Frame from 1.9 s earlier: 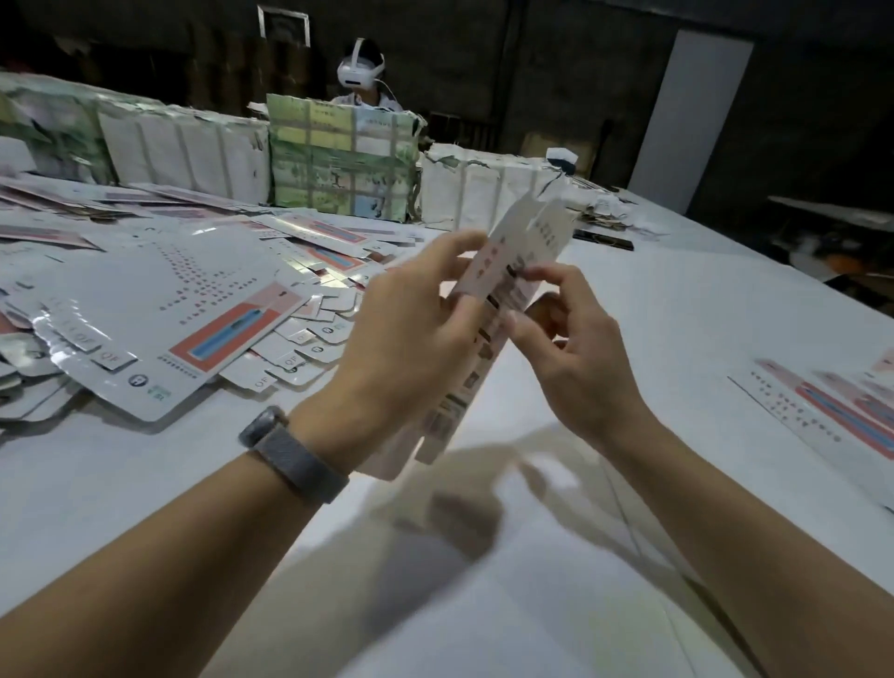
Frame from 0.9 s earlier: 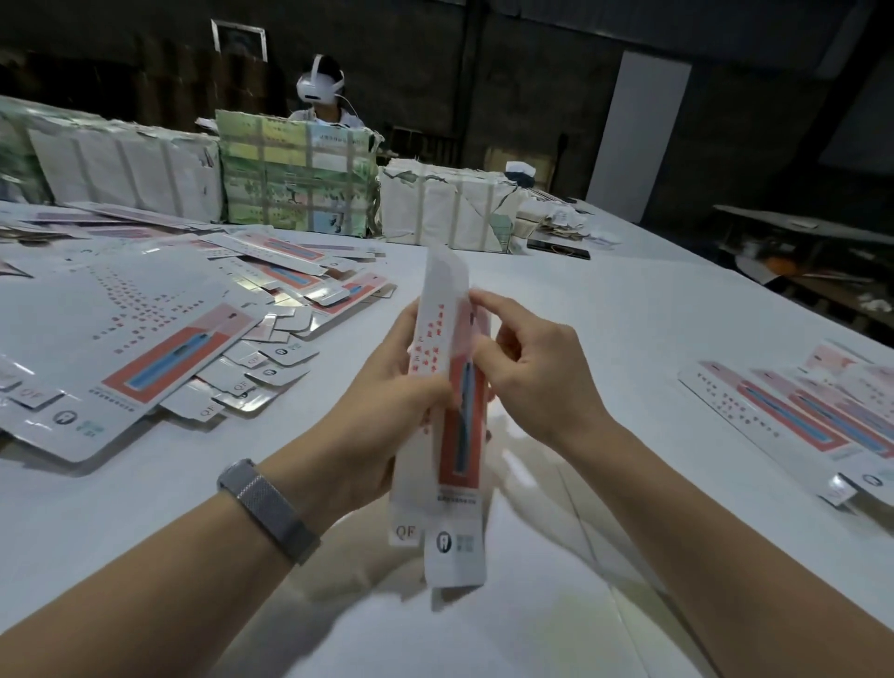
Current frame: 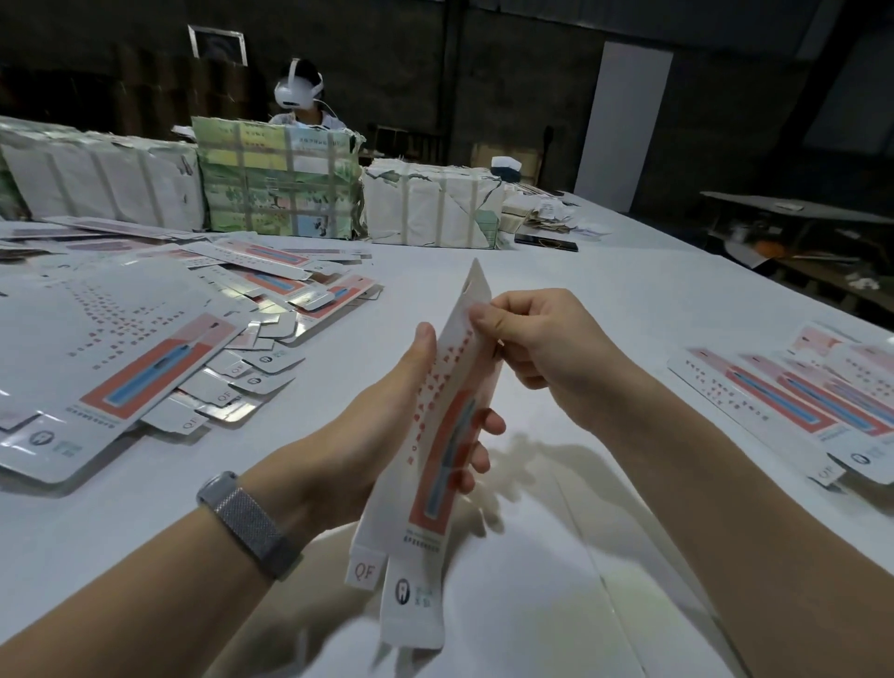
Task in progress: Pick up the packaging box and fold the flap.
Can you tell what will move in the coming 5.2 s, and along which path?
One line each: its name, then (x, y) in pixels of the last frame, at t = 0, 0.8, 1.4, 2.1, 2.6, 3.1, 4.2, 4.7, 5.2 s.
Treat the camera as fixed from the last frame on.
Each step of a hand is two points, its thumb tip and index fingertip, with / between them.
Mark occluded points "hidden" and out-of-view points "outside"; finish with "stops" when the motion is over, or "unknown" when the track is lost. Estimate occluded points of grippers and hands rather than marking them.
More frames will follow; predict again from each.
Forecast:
white and red toothbrush box: (440, 445) (435, 435) (441, 440) (439, 477) (431, 479) (434, 486) (417, 491) (416, 481) (419, 477)
left hand: (434, 323)/(503, 394) (464, 376)/(431, 255) (444, 334)/(414, 263) (427, 357)/(435, 307) (419, 352)/(406, 279) (440, 358)/(445, 298) (426, 365)/(441, 309) (419, 354)/(437, 301) (421, 355)/(426, 299)
right hand: (466, 308)/(488, 339) (475, 276)/(482, 284) (471, 294)/(453, 271) (455, 302)/(438, 310) (451, 314)/(444, 289) (452, 313)/(438, 318) (468, 307)/(444, 325) (457, 306)/(435, 305) (448, 311)/(456, 317)

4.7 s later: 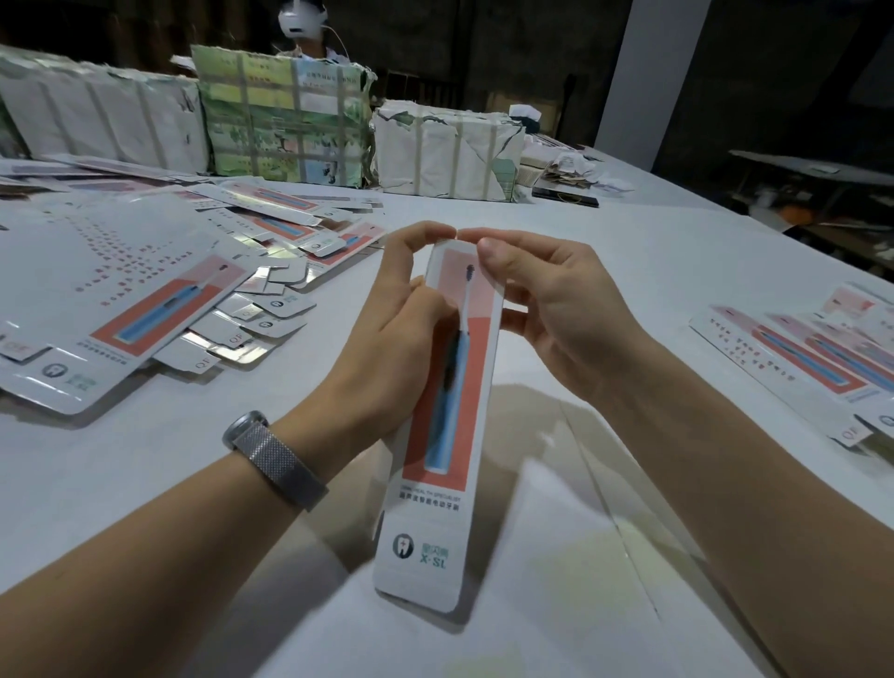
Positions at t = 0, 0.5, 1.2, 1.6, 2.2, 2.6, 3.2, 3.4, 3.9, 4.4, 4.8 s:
white and red toothbrush box: (444, 412) (445, 411) (598, 367) (849, 378) (784, 358) stops
white and red toothbrush box: hidden hidden hidden hidden hidden (392, 251) (447, 330) (443, 332) (467, 387) (459, 419) (466, 414)
left hand: (439, 295)/(460, 238) (440, 297)/(447, 237) (407, 301)/(429, 262) unknown
right hand: (480, 246)/(457, 244) (470, 252)/(478, 258) (552, 328)/(555, 298) (736, 320)/(740, 305) (538, 287)/(522, 275) (476, 305)/(460, 296) (493, 260)/(466, 242) (509, 229)/(491, 210) (474, 245)/(471, 230) (469, 262)/(486, 293) (472, 253)/(482, 286)

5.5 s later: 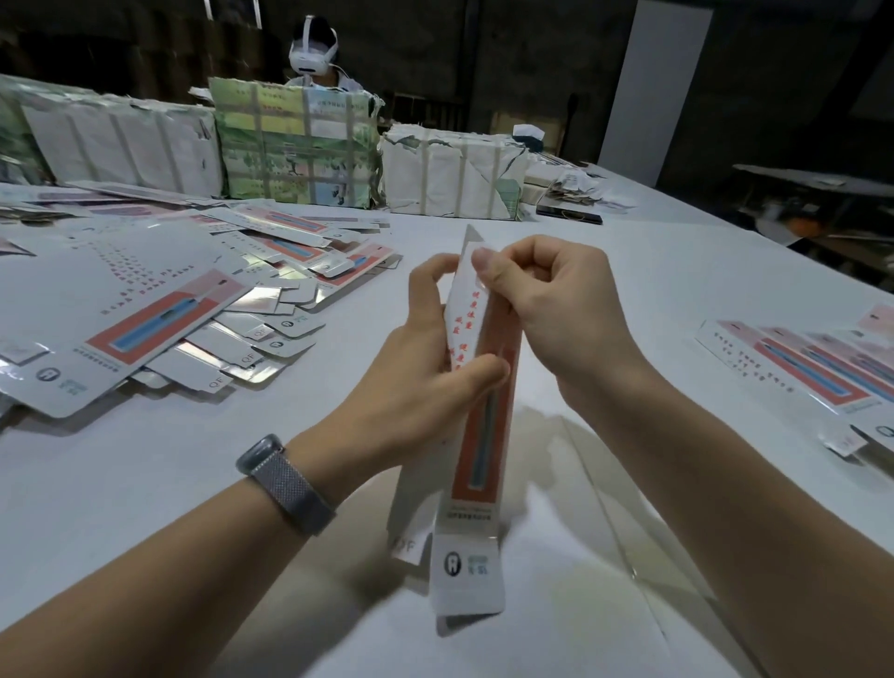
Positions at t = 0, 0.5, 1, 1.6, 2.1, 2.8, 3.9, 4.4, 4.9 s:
white and red toothbrush box: (472, 419) (463, 413) (465, 433) (464, 446) (458, 452) (452, 453) (544, 359) (828, 399) (798, 379)
left hand: (499, 360)/(473, 263) (463, 324)/(452, 242) (461, 339)/(458, 270) (469, 353)/(466, 273) (476, 359)/(480, 266) (468, 360)/(480, 275) (445, 358)/(446, 232) unknown
right hand: (472, 247)/(483, 278) (479, 259)/(485, 236) (475, 274)/(463, 277) (491, 265)/(483, 287) (485, 288)/(475, 286) (489, 281)/(478, 289) (485, 313)/(512, 231) (732, 335)/(736, 322) (562, 289)/(559, 279)

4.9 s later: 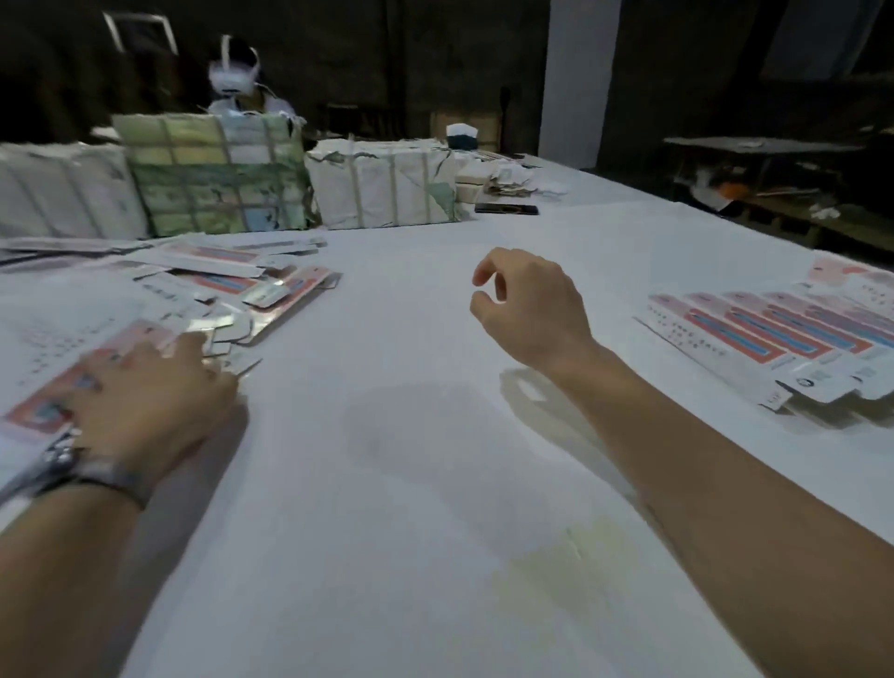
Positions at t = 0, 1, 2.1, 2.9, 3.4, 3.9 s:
white and red toothbrush box: hidden (353, 358) (371, 432) (372, 420) (394, 437) (397, 443)
left hand: (218, 377)/(193, 340) (336, 278)/(334, 278) (356, 338)/(408, 371) (343, 303)/(413, 333) unknown
right hand: (479, 290)/(476, 280) (393, 299)/(385, 297) (395, 285)/(415, 321) (377, 284)/(389, 273) (386, 286)/(401, 226) (387, 296)/(360, 273)

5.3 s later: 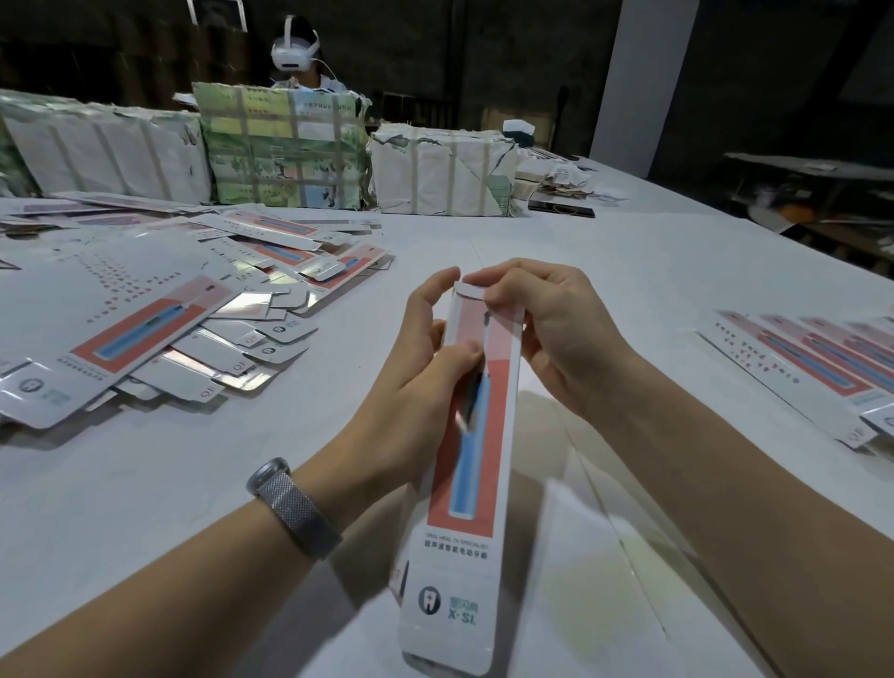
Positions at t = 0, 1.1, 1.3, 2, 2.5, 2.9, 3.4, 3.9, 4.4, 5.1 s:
white and red toothbrush box: (465, 459) (450, 458) (468, 440) (529, 368) (813, 368) (775, 360) stops
white and red toothbrush box: hidden hidden hidden hidden hidden hidden hidden (340, 261) (451, 371) (445, 406)
left hand: (475, 337)/(469, 264) (448, 330)/(450, 283) (448, 316)/(440, 270) (458, 301)/(429, 224) (385, 295)/(401, 277) (323, 316)/(310, 284) (285, 346)/(271, 303) (291, 278)/(320, 224) (495, 304)/(490, 300) (463, 313)/(524, 346)
right hand: (484, 297)/(464, 293) (477, 287)/(450, 285) (468, 280)/(441, 274) (477, 312)/(486, 242) (719, 317)/(725, 307) (579, 276)/(563, 261) (448, 338)/(429, 328) (452, 336)/(431, 324) (509, 239)/(523, 182) (485, 260)/(501, 299)

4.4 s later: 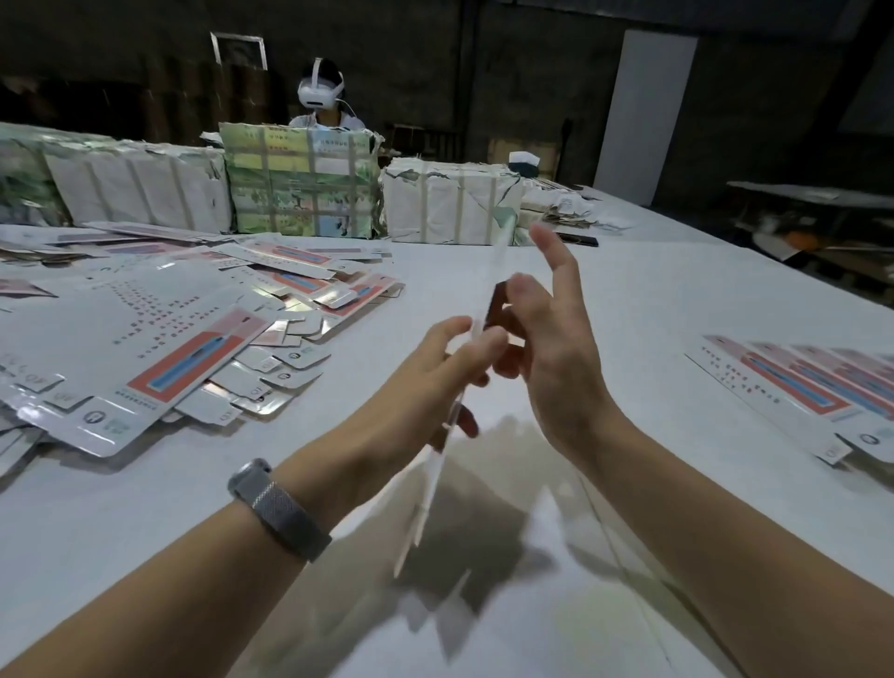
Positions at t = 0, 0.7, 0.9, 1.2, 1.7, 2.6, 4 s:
white and red toothbrush box: (458, 398) (453, 432) (454, 435) (460, 433) (464, 473) (470, 464) (451, 480)
left hand: (500, 337)/(496, 331) (470, 345)/(528, 376) (474, 346)/(531, 377) (490, 357)/(530, 379) (511, 394)/(487, 293) (472, 360)/(462, 295) (465, 374)/(476, 309)
right hand: (513, 277)/(526, 224) (490, 294)/(506, 330) (496, 292)/(503, 331) (515, 279)/(527, 323) (475, 298)/(490, 326) (484, 310)/(482, 295) (488, 311)/(462, 315)

